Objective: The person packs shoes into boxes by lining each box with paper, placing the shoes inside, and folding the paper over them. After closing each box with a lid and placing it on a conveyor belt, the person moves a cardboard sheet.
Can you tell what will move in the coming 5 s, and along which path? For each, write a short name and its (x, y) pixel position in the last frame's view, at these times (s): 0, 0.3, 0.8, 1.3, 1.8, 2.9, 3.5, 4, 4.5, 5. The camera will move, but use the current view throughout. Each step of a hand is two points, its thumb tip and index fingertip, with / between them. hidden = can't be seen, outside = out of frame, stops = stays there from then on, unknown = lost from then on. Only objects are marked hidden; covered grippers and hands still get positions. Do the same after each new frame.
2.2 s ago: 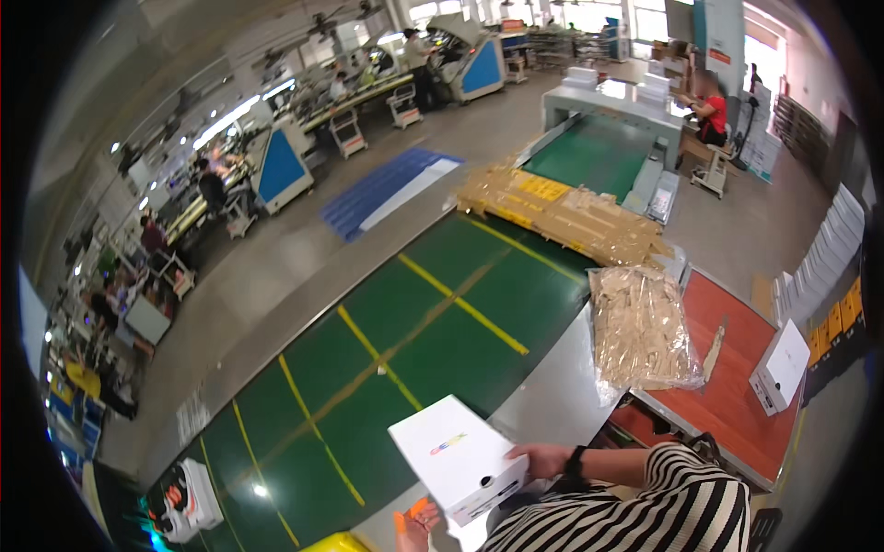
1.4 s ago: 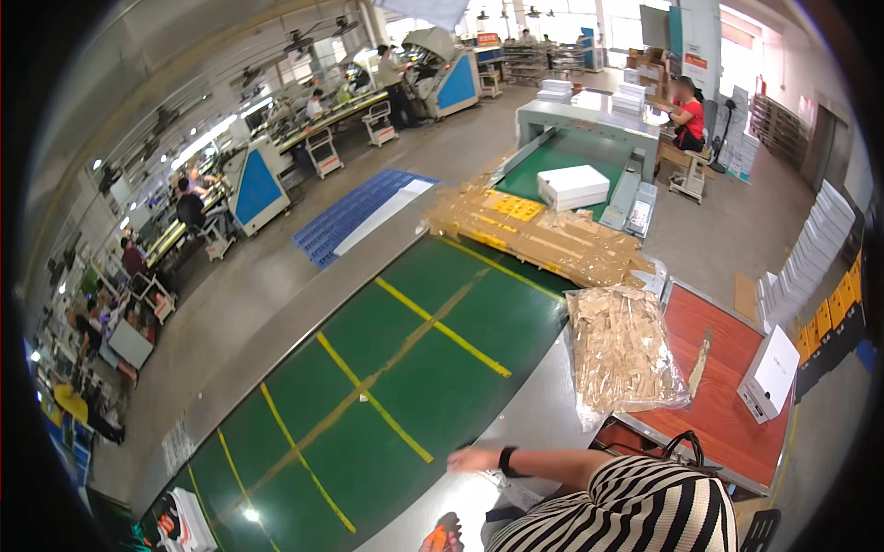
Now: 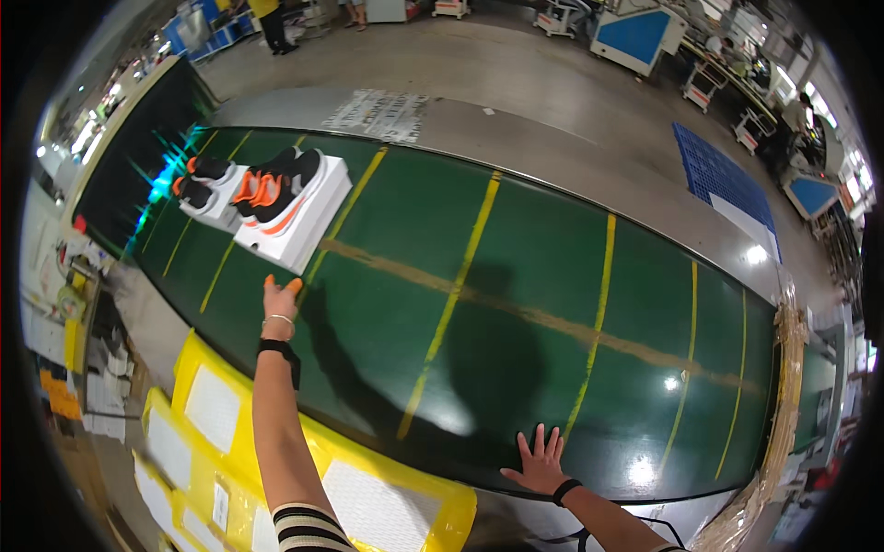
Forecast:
white shoebox base: (287, 251) (287, 251) (345, 306) (537, 510) outside outside (568, 547) (566, 539) (560, 527) (567, 520)
white shoebox lid with logo: (297, 214) (300, 208) (345, 257) (553, 467) (609, 539) (588, 532) (711, 519) (647, 550) stops
black and orange sneaker: (274, 197) (269, 199) (337, 227) (605, 478) (697, 537) outside stops
black and orange sneaker: (262, 179) (250, 185) (298, 234) (567, 469) (670, 551) hidden outside stops
left hand: (284, 285)/(261, 281) (280, 244)/(278, 260) (365, 303)/(366, 303) (555, 511)/(534, 495) outside (551, 550)/(554, 542) outside/(510, 528) (528, 544)/(507, 523) (391, 525)/(373, 517) (399, 513)/(384, 513)
right hand: (497, 473)/(514, 436) (496, 480)/(512, 443) (497, 479)/(512, 441) (572, 518)/(590, 482) (672, 544)/(680, 522) (617, 533)/(604, 531) (674, 540)/(692, 518) (591, 544)/(608, 520) outside outside

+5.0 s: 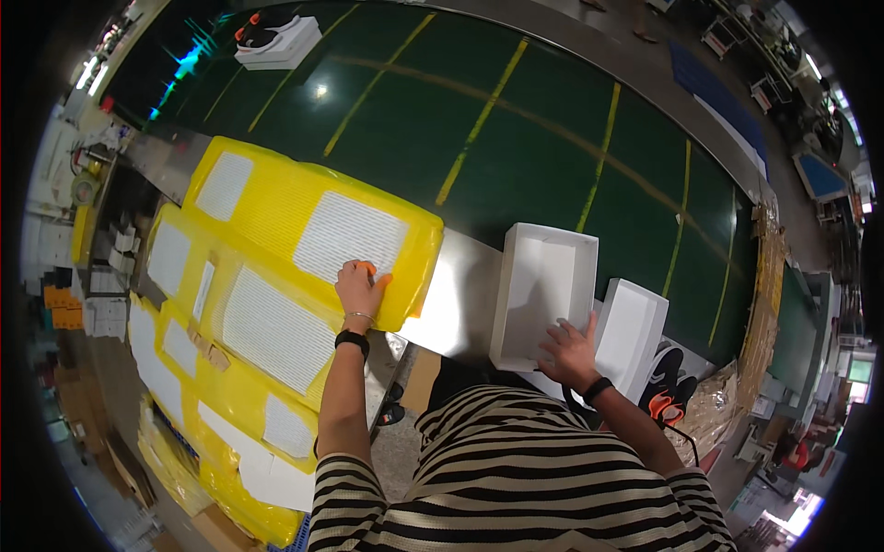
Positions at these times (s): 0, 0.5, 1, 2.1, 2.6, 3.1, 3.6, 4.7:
white shoebox base: (544, 297) (541, 295) (567, 324) stops
white tissue paper sheet: (348, 241) (370, 261) (440, 299) (518, 300) (541, 286) (564, 287) (522, 277) (530, 298)
left hand: (383, 272)/(369, 271) (414, 288)/(416, 289) (542, 372)/(546, 358) (370, 269)/(336, 260) (379, 281)/(371, 270) (370, 273)/(367, 270) (361, 281)/(358, 280) (346, 265)/(330, 271)
right hand: (542, 363)/(545, 347) (538, 365)/(537, 341) (572, 344)/(563, 334) (664, 338)/(658, 326) (683, 333)/(683, 325) (681, 333)/(680, 329) (629, 343)/(636, 316) (590, 336)/(608, 317)

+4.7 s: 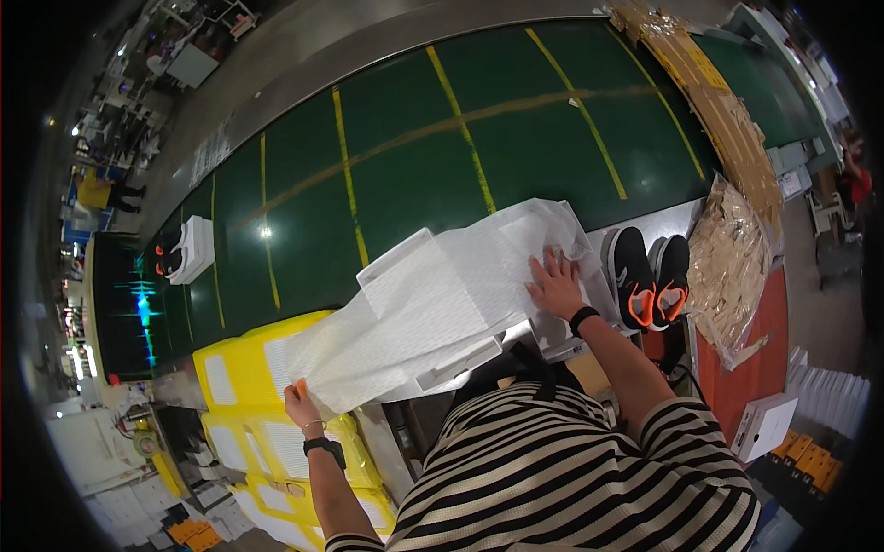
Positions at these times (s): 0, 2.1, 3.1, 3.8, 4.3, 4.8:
black and orange sneaker: (670, 280) (471, 285) hidden hidden hidden hidden
black and orange sneaker: (631, 279) (631, 279) (631, 279) (635, 264) (643, 259) (400, 333)
white tissue paper sheet: (442, 304) (392, 328) (425, 293) (449, 273) (453, 279) (459, 264)
left hand: (301, 379)/(298, 388) (299, 382)/(298, 384) (415, 344)/(387, 310) (445, 324)/(436, 312) (444, 336)/(439, 323) (409, 350)/(388, 337)
right hand: (529, 289)/(535, 258) (488, 317)/(490, 271) (479, 269)/(488, 240) (602, 300)/(618, 283) (618, 313)/(632, 308) (493, 325)/(487, 302)

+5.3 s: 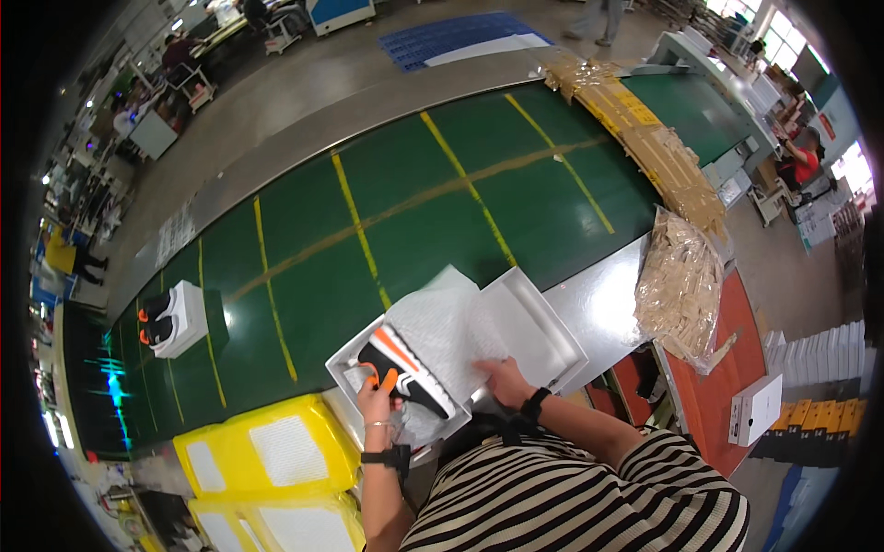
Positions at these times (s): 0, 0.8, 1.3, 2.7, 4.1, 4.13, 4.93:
white shoebox base: (394, 386) (394, 386) (394, 386) (394, 386) (407, 396) (404, 391) (664, 125)
white shoebox lid with logo: (528, 335) (528, 335) (528, 335) (489, 338) (400, 375) (398, 371) (675, 117)
white tissue paper sheet: (445, 328) (405, 378) (405, 378) (386, 386) hidden hidden hidden
left hand: (394, 371)/(389, 377) (363, 377)/(357, 370) (369, 377)/(364, 373) (458, 374)/(422, 350) (391, 435)/(401, 425) (383, 435)/(395, 423) (421, 405)/(428, 398)
right hand: (475, 370)/(470, 359) (395, 387)/(381, 368) (400, 388)/(387, 372) (549, 337)/(531, 322) (444, 388)/(434, 375) (446, 388)/(432, 373) (662, 155)/(640, 154)

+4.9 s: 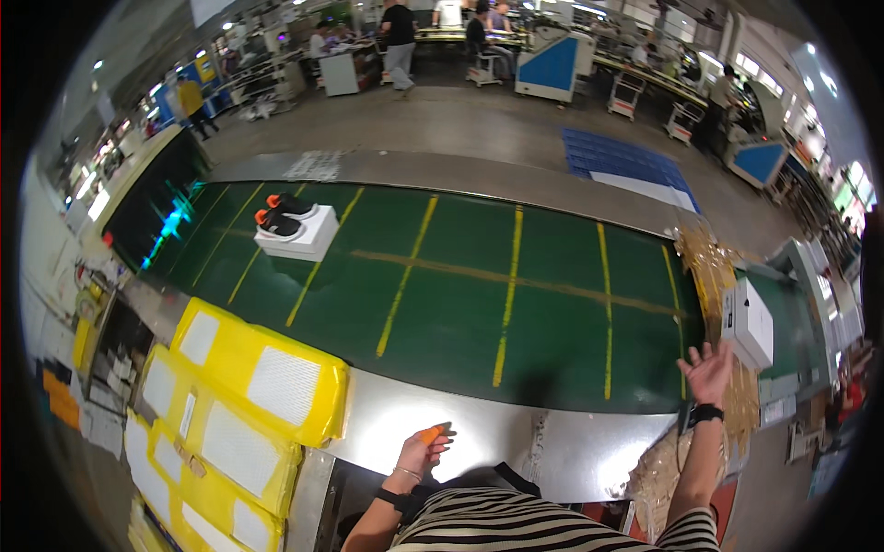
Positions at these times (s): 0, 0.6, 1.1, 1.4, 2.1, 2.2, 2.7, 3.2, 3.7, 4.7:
white shoebox base: (740, 326) (762, 298) (762, 298) (762, 298) hidden hidden hidden hidden hidden hidden
white shoebox lid with logo: (753, 322) (769, 295) (769, 295) (769, 295) hidden hidden hidden hidden hidden hidden
white shoebox base: (301, 246) (301, 246) (301, 246) (297, 248) (409, 309) (409, 309) (452, 350) (466, 405) (466, 406) (427, 428)
white shoebox lid with logo: (297, 229) (297, 229) (297, 229) (298, 230) (414, 294) (414, 294) (453, 321) (476, 378) (475, 382) (426, 409)
black and orange sneaker: (279, 224) (279, 224) (279, 224) (283, 225) (400, 295) (400, 295) (469, 326) (495, 383) (625, 419) (613, 457)
black and orange sneaker: (290, 206) (290, 206) (290, 206) (292, 203) (422, 276) (422, 276) (446, 295) (456, 374) (582, 410) (599, 447)
left hand: (435, 430)/(442, 430) (343, 379)/(350, 378) (303, 266)/(300, 276) (314, 246)/(312, 262) (436, 353)/(436, 347) (404, 317)/(401, 305) (423, 348)/(411, 347) (453, 442)/(452, 448) (434, 384)/(423, 372) (397, 436)/(394, 433)
right hand: (723, 345)/(708, 339) (433, 449)/(467, 414) (421, 447)/(483, 420) (419, 447)/(483, 425) (423, 448)/(479, 416) (422, 443)/(479, 415) (469, 394)/(484, 372) (456, 420)/(452, 407) (587, 451)/(591, 437) (467, 428)/(461, 431)

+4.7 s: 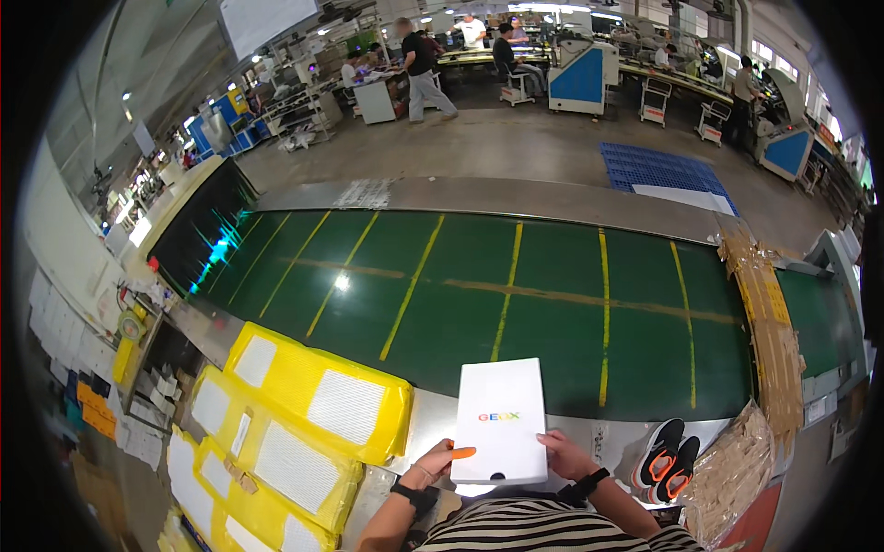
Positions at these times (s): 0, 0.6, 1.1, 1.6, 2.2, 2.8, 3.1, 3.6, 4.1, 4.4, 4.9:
white shoebox base: (500, 439) (511, 403) (512, 416) (512, 387) (493, 391) (509, 394) stops
white shoebox lid with logo: (500, 420) (630, 372) (617, 425) stops
black and orange sneaker: (677, 469) (677, 469) (677, 469) (677, 469) (677, 469) (677, 469) (677, 469) (688, 453) (717, 443) (532, 426) (483, 435)
white tissue paper sheet: hidden hidden hidden hidden (353, 402) (452, 418) (487, 433) (514, 431) (509, 431) (469, 420) (449, 427)
left hand: (471, 447)/(466, 445) (482, 455)/(466, 429) (454, 441)/(440, 427) (345, 466)/(340, 461) (362, 406)/(356, 408) (410, 408)/(409, 397) (375, 416)/(357, 406) (390, 399)/(379, 403) (390, 402)/(377, 405) (384, 404)/(374, 405) (454, 436)/(452, 424)
right hand: (541, 437)/(534, 440) (611, 423)/(624, 401) (573, 444)/(589, 420) (512, 432)/(513, 422) (491, 441)/(488, 429) (537, 423)/(535, 412) (603, 437)/(606, 428) (659, 448)/(674, 440) (708, 461)/(729, 447) (534, 437)/(546, 423) (489, 449)/(498, 430)

